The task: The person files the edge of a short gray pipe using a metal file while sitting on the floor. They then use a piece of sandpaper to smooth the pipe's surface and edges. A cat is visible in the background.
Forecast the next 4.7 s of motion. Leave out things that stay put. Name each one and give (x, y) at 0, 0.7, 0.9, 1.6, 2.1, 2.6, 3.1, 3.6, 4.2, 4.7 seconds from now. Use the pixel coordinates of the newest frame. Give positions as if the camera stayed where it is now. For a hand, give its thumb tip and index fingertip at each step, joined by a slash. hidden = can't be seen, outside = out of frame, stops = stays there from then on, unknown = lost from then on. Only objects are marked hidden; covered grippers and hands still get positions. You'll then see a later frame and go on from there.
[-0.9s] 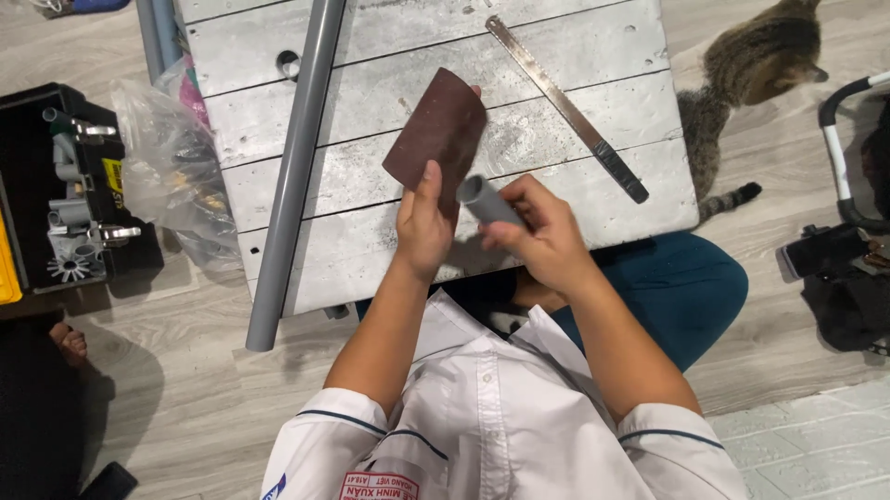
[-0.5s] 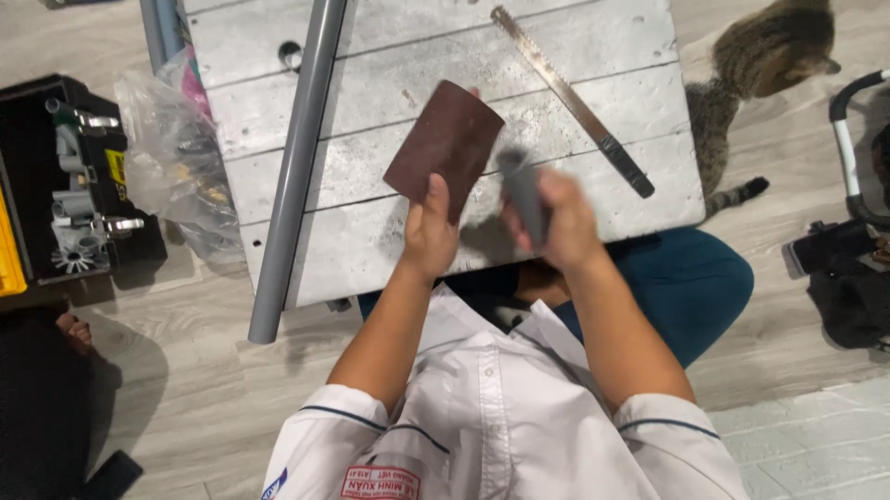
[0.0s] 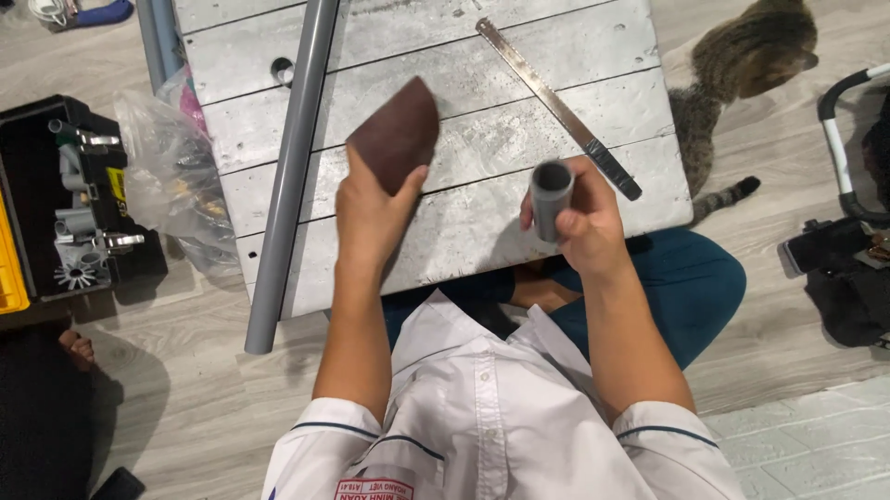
short gray pipe: (551, 200) (504, 188) (499, 197) (468, 220) (457, 195) (475, 184) (427, 169) (455, 173) (470, 186) (481, 171)
brown sandpaper piece: (398, 132) (369, 134) stops
flat metal file with black handle: (558, 108) (558, 108) (558, 108) (558, 108) (558, 108) (558, 108) (548, 99) (561, 102) (517, 111) (492, 122)
left hand: (427, 171)/(370, 148) (502, 232)/(489, 178) (492, 222)/(485, 186) (410, 203)/(429, 198) (410, 213)/(416, 191) (441, 200)/(423, 183) (414, 163)/(396, 126) (429, 177)/(435, 185) (450, 185)/(435, 155) (472, 190)/(449, 147)
right hand: (560, 215)/(544, 181) (521, 198)/(525, 178) (535, 186)/(534, 162) (506, 208)/(518, 245) (500, 184)/(486, 181) (474, 209)/(484, 169) (568, 138)/(587, 134) (584, 155)/(605, 143) (497, 207)/(498, 178) (521, 182)/(497, 218)

